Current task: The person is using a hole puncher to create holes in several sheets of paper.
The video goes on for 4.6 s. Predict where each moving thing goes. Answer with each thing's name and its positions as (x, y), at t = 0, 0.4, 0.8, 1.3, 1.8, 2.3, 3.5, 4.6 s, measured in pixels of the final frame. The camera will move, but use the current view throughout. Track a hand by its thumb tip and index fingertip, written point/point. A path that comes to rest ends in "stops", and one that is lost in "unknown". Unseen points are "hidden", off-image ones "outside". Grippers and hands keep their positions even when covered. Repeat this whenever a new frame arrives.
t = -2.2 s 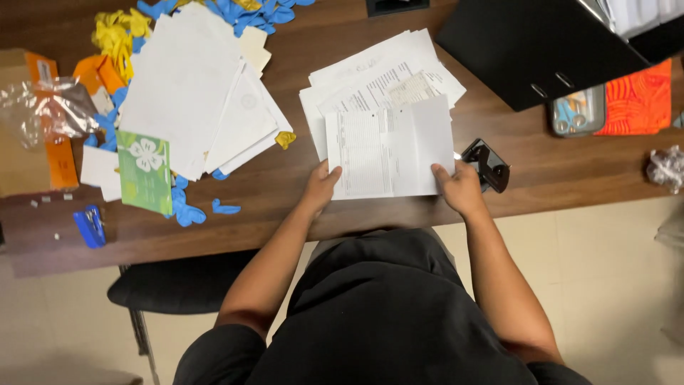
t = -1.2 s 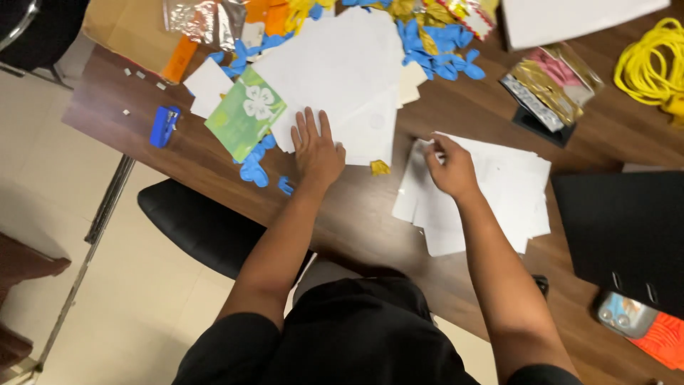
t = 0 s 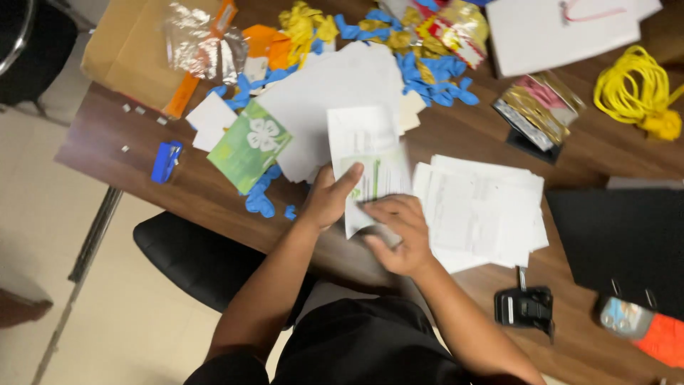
green and purple bordered certificate sheet: (367, 169) (463, 299) (474, 349) (524, 384) (533, 382) (520, 367) outside outside
left hand: (353, 161)/(361, 154) (457, 274)/(465, 266) (465, 307)/(459, 300) (538, 341)/(531, 332) (546, 337)/(539, 333) (513, 342)/(506, 334) (532, 369)/(543, 358) outside/(558, 384)
right hand: (367, 226)/(369, 205) (535, 302)/(511, 274) (502, 380)/(495, 370) outside outside outside/(521, 376) outside outside

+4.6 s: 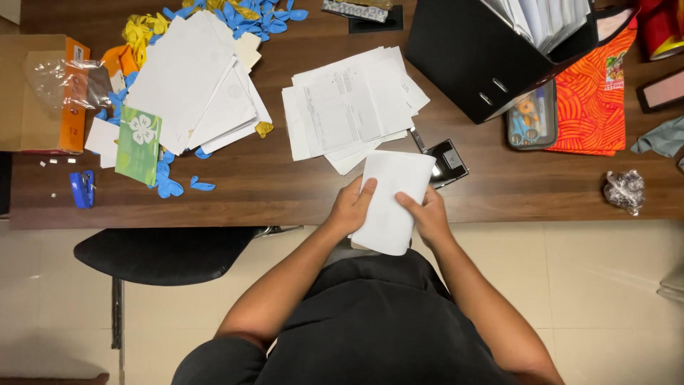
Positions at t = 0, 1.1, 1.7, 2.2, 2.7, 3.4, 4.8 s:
green and purple bordered certificate sheet: (390, 201) (384, 205) (377, 205) (378, 202) (382, 205) (375, 206) (410, 197)
left hand: (373, 179)/(381, 178) (362, 170)/(368, 173) (357, 171)/(364, 180) (361, 166)/(365, 179) (370, 165)/(371, 181) (364, 171)/(366, 162) (412, 148)/(406, 153)
right hand: (396, 196)/(399, 185) (395, 181)/(397, 177) (413, 166)/(405, 178) (420, 168)/(411, 174) (435, 170)/(427, 194) (416, 198)/(393, 193) (456, 206)/(456, 213)

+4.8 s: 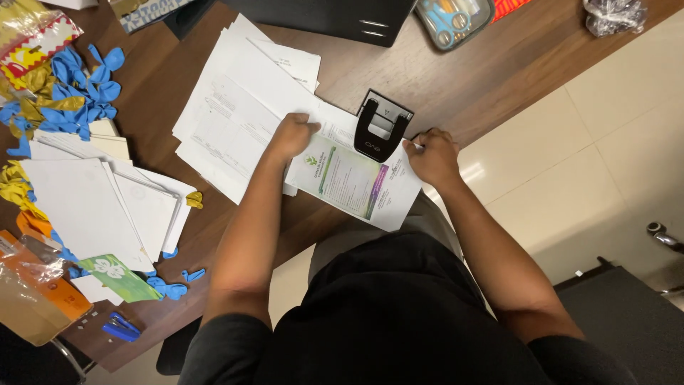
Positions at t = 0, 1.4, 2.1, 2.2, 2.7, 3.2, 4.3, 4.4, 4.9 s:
green and purple bordered certificate sheet: (355, 171) (339, 185) (359, 180) (359, 179) (364, 185) (362, 183) (357, 178) (353, 178) (351, 176)
black hole puncher: (382, 126) (365, 126) (350, 140) stops
left hand: (319, 126)/(319, 128) (306, 140)/(310, 139) (301, 154)/(303, 150) (305, 153)/(306, 150) (315, 146)/(316, 151) (316, 142)/(311, 142) (310, 143)/(299, 138) (309, 143)/(299, 138) (309, 141)/(302, 143)
right hand: (406, 143)/(412, 146) (353, 158)/(357, 135) (406, 139)/(420, 136) (411, 149)/(416, 159) (421, 168)/(418, 178) (419, 164)/(421, 178) (410, 159)/(425, 157) (411, 155)/(425, 152) (325, 191)/(342, 194)

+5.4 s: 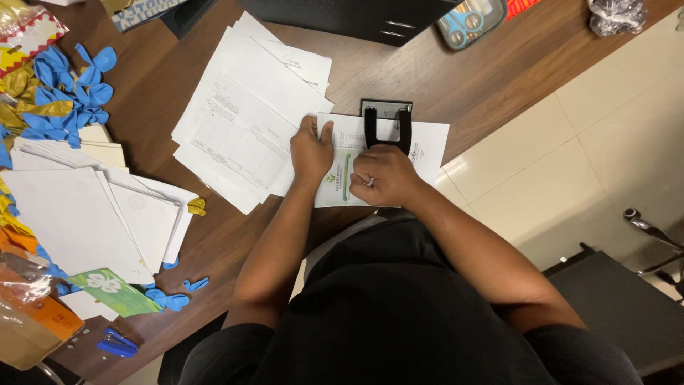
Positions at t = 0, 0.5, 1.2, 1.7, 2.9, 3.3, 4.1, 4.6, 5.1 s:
green and purple bordered certificate sheet: (374, 161) (376, 160) (376, 159) (375, 159) (375, 172) (343, 162) (255, 130) (281, 63) (281, 63)
black hole puncher: (387, 127) (387, 126) (385, 126) (383, 125) (382, 73) stops
left hand: (330, 123)/(323, 128) (327, 123)/(322, 130) (324, 120)/(320, 132) (323, 121)/(319, 132) (314, 179)/(305, 170) (270, 205)/(265, 200) (195, 205)/(191, 207) (125, 242)/(99, 248) (129, 240)/(103, 245)
right hand: (354, 177)/(375, 180) (354, 179)/(375, 180) (353, 179)/(374, 180) (351, 180)/(371, 181) (449, 157)/(447, 160) (384, 195)/(381, 191) (243, 162)/(228, 136) (98, 173)/(96, 158) (58, 187)/(48, 183)

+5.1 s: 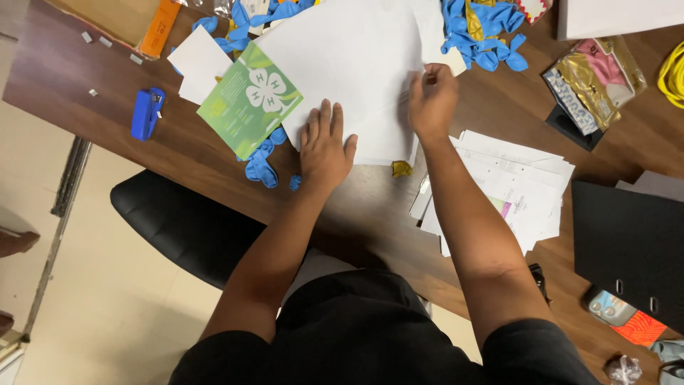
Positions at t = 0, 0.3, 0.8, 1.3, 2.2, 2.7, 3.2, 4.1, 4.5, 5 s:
white letter with black letterhead: hidden (378, 66) (418, 204) (479, 243) (452, 278) (414, 253) (407, 256) (428, 287) (449, 302) (492, 320)
white document with gold seal: hidden hidden (366, 154) (447, 162) (508, 254) (437, 205) (426, 209) (438, 220) (435, 205) (435, 205)
left hand: (354, 137)/(335, 105) (355, 128)/(343, 104) (381, 206)/(400, 197) (458, 237)/(473, 232) (409, 259)/(404, 243) (370, 202)/(375, 200) (368, 205)/(377, 205) (397, 206)/(395, 186) (423, 265)/(429, 252) (436, 287)/(444, 277)
right hand: (419, 74)/(430, 70) (395, 118)/(402, 114) (432, 264)/(452, 243) (508, 265)/(494, 243) (505, 302)/(517, 275) (445, 275)/(496, 263) (408, 269)/(434, 224) (435, 266)/(435, 253) (465, 295)/(467, 283) (526, 355)/(535, 354)

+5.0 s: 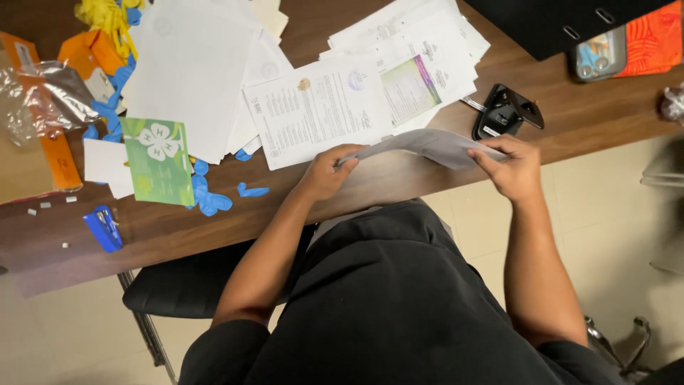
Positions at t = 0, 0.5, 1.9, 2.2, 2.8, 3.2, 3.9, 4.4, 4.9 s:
white letter with black letterhead: (422, 148) (451, 166) (472, 157) (434, 177) (499, 176) (461, 182) (457, 177) (460, 176) (455, 197)
left hand: (357, 161)/(363, 150) (416, 129)/(414, 128) (449, 129)/(446, 129) (395, 125)/(386, 139) (454, 162)/(441, 177) (423, 144)/(420, 154) (461, 157)/(451, 171) (455, 159)/(450, 171) (448, 164)/(442, 171)
right hand: (471, 152)/(479, 144) (514, 161)/(509, 161) (480, 178)/(474, 175) (471, 193)/(472, 198) (461, 193)/(463, 183) (499, 194)/(502, 195) (453, 202)/(462, 177) (443, 211)/(455, 186) (493, 181)/(490, 175)

